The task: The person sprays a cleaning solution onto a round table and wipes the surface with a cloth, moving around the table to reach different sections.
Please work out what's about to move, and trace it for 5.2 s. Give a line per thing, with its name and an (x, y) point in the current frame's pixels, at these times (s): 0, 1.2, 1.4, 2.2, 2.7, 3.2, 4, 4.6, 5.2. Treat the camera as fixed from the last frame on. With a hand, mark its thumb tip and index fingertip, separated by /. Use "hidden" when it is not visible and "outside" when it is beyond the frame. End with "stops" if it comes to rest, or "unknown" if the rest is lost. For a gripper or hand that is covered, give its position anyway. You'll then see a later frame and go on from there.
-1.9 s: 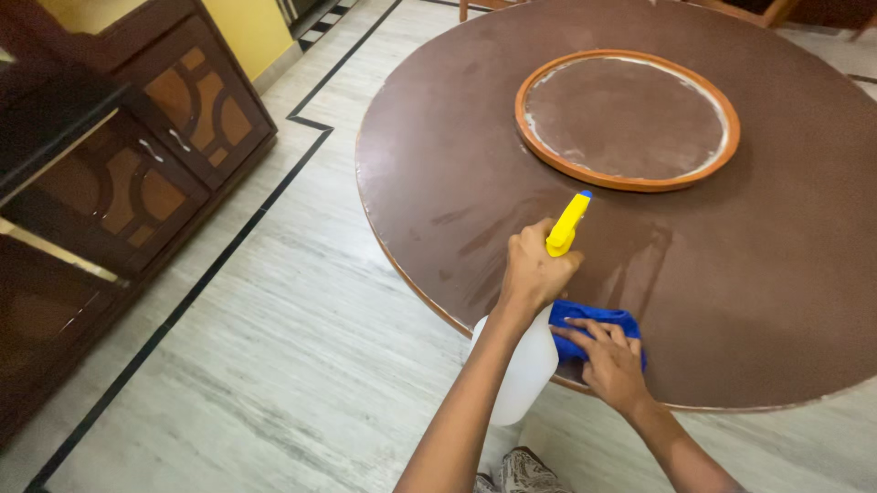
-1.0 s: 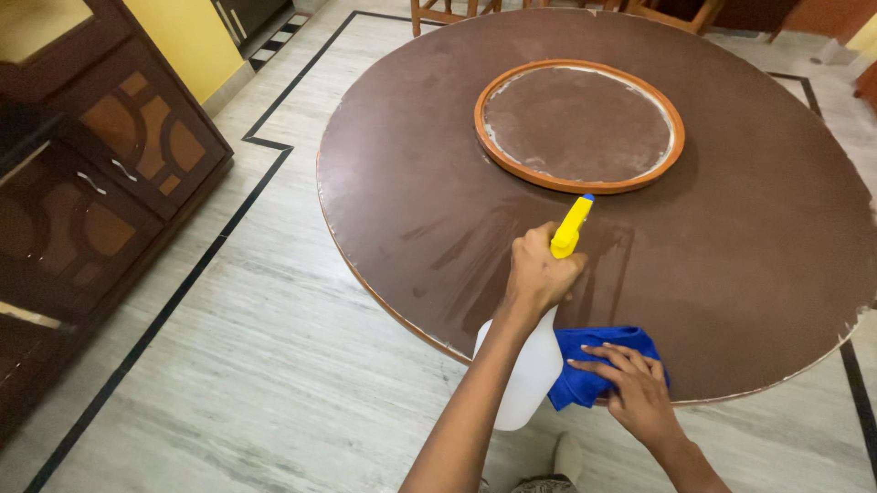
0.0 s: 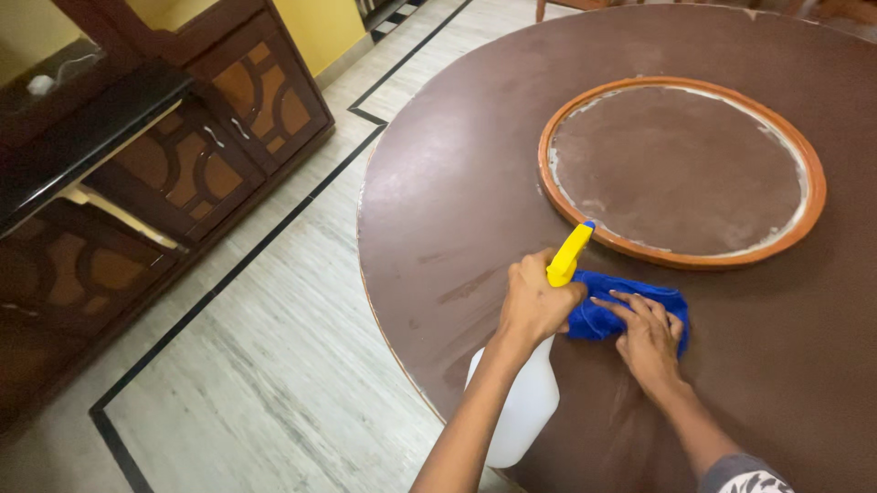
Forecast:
white spray bottle with yellow nozzle: (529, 366) (547, 346) (553, 350) (520, 330) (514, 335) (518, 338) (504, 388) (502, 451) (545, 473)
blue cleaning cloth: (628, 311) (785, 244) (854, 250) (698, 281) (608, 279) (631, 284) (599, 338) (592, 394) (627, 426)
left hand: (577, 283)/(568, 277) (624, 284)/(612, 283) (643, 305)/(628, 306) (571, 270)/(564, 256) (572, 273)/(565, 256) (575, 279)/(568, 264) (560, 319)/(556, 303) (560, 381)/(557, 360) (603, 383)/(598, 361)
right hand: (628, 336)/(598, 298) (786, 253)/(783, 245) (855, 254)/(856, 236) (662, 294)/(684, 257) (592, 312)/(570, 274) (630, 316)/(601, 277) (605, 378)/(561, 338) (563, 428)/(549, 396) (633, 457)/(578, 417)

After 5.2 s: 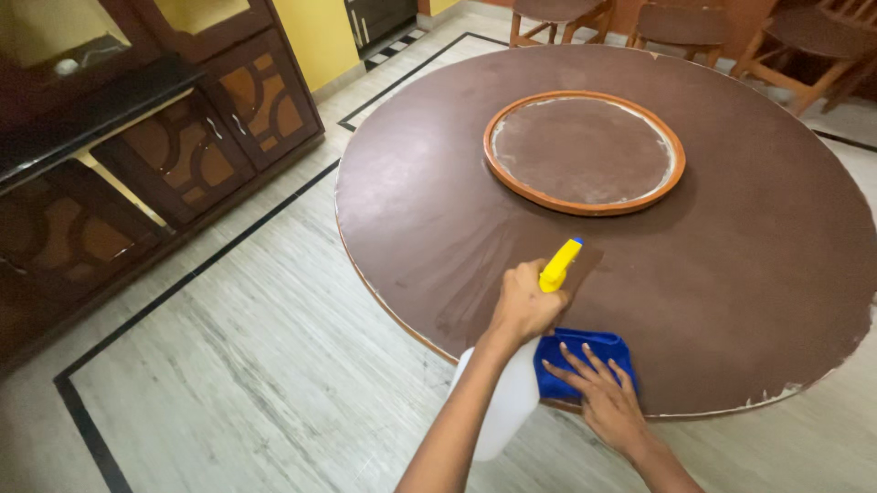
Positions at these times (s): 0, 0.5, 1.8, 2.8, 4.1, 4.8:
white spray bottle with yellow nozzle: (517, 367) (561, 357) (559, 310) (596, 317) (656, 381) (631, 394)
blue cleaning cloth: (585, 364) (613, 322) (620, 264) (658, 269) (672, 358) (678, 388)
left hand: (560, 287)/(557, 279) (601, 277)/(590, 269) (605, 242)/(596, 238) (639, 242)/(627, 234) (674, 289)/(657, 282) (663, 311)/(655, 304)
right hand: (591, 391)/(545, 360) (619, 354)/(581, 320) (624, 292)/(595, 260) (672, 303)/(634, 272) (683, 395)/(636, 365) (694, 423)/(644, 388)

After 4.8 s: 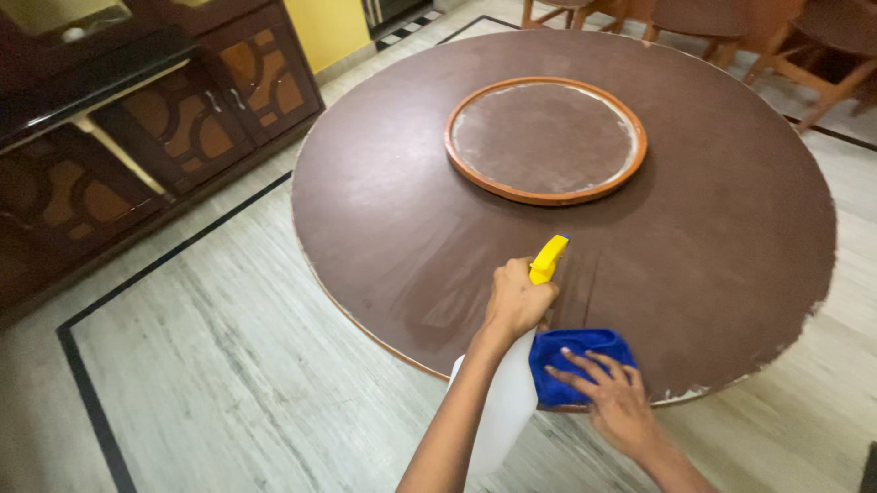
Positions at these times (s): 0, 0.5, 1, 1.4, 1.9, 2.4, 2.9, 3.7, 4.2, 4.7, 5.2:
white spray bottle with yellow nozzle: (510, 370) (520, 361) (537, 347) (543, 332) (550, 309) (585, 300) (612, 301) (624, 306) (624, 290) (609, 273) (587, 263)
blue cleaning cloth: (582, 366) (586, 346) (592, 285) (565, 259) (558, 236) (610, 219) (622, 220) (795, 154) (782, 157) (666, 167) (602, 226)
left hand: (546, 285)/(546, 279) (557, 282)/(552, 280) (572, 273)/(565, 268) (568, 265)/(564, 260) (567, 251)/(563, 248) (598, 240)/(587, 233) (619, 230)/(609, 224) (659, 234)/(648, 244) (659, 223)/(648, 229) (618, 220)/(613, 204) (597, 209)/(588, 195)
right hand: (595, 401)/(549, 365) (598, 374)/(554, 344) (592, 313)/(566, 286) (577, 285)/(551, 261) (575, 258)/(543, 235) (627, 245)/(591, 218) (643, 246)/(605, 223) (818, 161)/(801, 146) (790, 165)/(772, 148) (669, 191)/(659, 155) (608, 258)/(579, 228)

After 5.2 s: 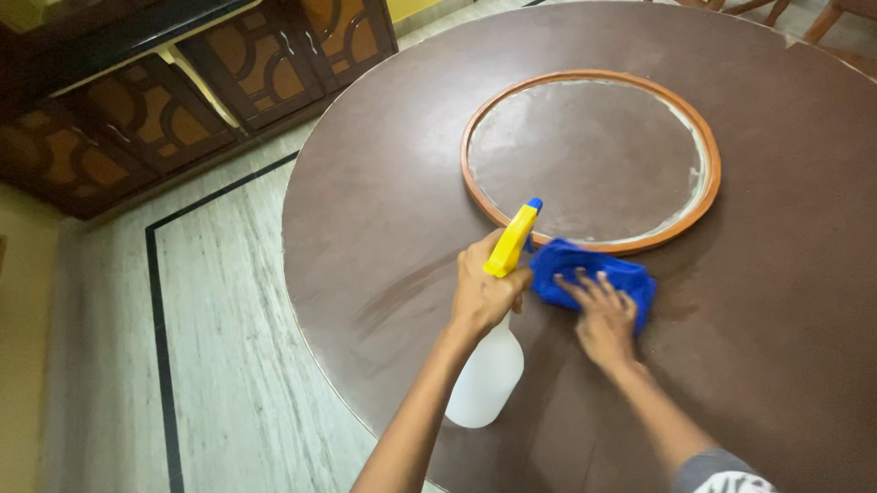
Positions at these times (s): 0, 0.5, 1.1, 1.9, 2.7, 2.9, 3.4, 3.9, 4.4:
white spray bottle with yellow nozzle: (492, 333) (460, 344) (467, 351) (479, 446) (490, 420) (491, 417) (491, 425) (537, 407) (572, 398)
blue cleaning cloth: (592, 281) (569, 274) (572, 294) (554, 406) (561, 475) (573, 470) (596, 389) (604, 306) (599, 284)
left hand: (524, 273)/(525, 252) (494, 280)/(498, 259) (506, 281)/(502, 263) (518, 365)/(513, 357) (544, 345)/(539, 321) (543, 337)/(543, 307) (546, 342)/(543, 318) (581, 317)/(564, 294) (606, 301)/(586, 282)
right hand: (590, 319)/(563, 276) (579, 307)/(543, 269) (581, 336)/(540, 298) (557, 452)/(519, 414) outside/(534, 484) outside/(544, 469) (603, 431)/(559, 381) (604, 340)/(579, 309) (595, 315)/(573, 292)

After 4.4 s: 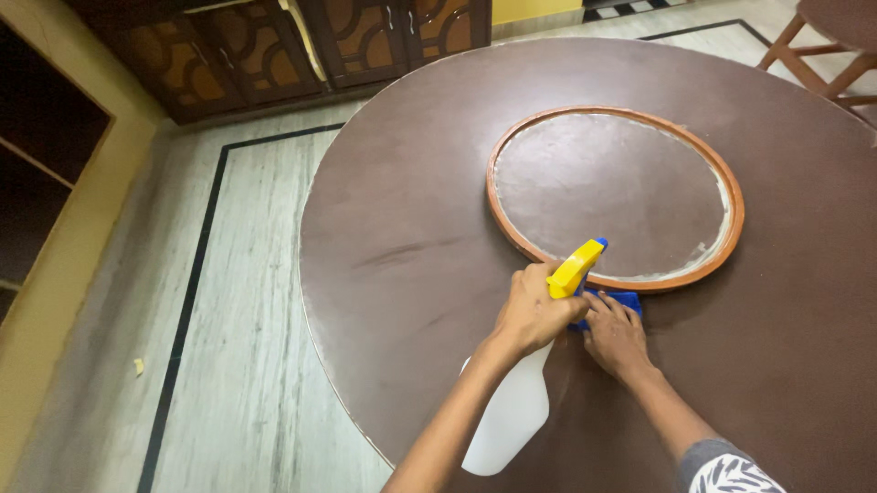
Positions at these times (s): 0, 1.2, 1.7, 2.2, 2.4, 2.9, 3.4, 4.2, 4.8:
white spray bottle with yellow nozzle: (523, 374) (495, 437) outside outside outside outside outside (566, 457) (573, 414)
blue cleaning cloth: (607, 307) (604, 369) (557, 442) (581, 490) outside (636, 457) (617, 357) (607, 307) (858, 317)
left hand: (584, 299)/(575, 280) (556, 363)/(546, 348) (520, 428)/(513, 411) (564, 429)/(559, 416) (590, 417)/(584, 402) (634, 405)/(618, 397) (621, 396)/(603, 387) (605, 356)/(592, 341) (654, 342)/(643, 339)
right hand: (593, 334)/(580, 306) (613, 411)/(575, 366) (562, 487)/(527, 437) outside/(540, 488) outside outside/(603, 459) (620, 391)/(595, 362) (608, 335)/(593, 309) outside/(844, 314)

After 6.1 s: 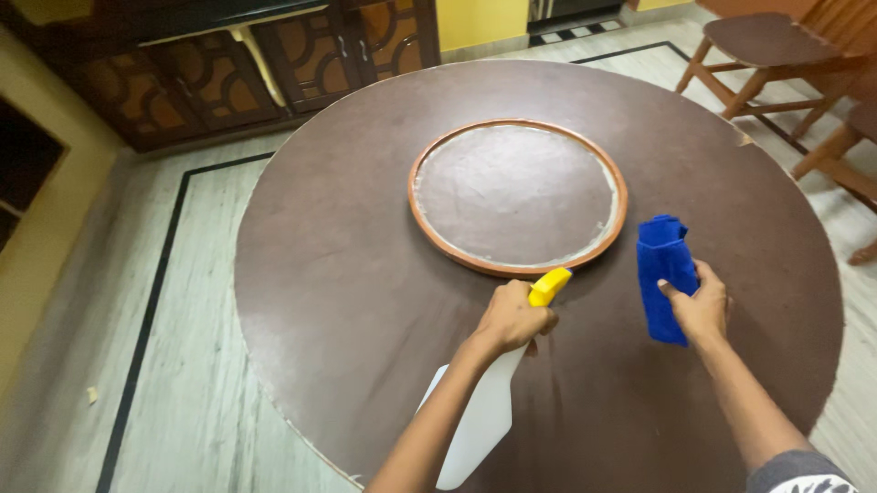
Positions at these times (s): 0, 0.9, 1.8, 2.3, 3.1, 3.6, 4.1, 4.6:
white spray bottle with yellow nozzle: (492, 381) (475, 394) (407, 385) (416, 390) (483, 452) outside outside outside
blue cleaning cloth: (667, 278) (669, 255) (538, 322) (573, 303) (542, 339) (531, 416) (511, 487) (531, 487)
left hand: (547, 321)/(539, 319) (542, 347)/(539, 347) (461, 328)/(461, 326) (470, 334)/(466, 333) (514, 368)/(507, 365) (499, 433)/(489, 428) outside outside
right hand: (661, 283)/(683, 263) (667, 263)/(690, 243) (518, 352)/(504, 317) (589, 332)/(551, 303) (548, 370)/(515, 356) (535, 453)/(495, 435) outside outside

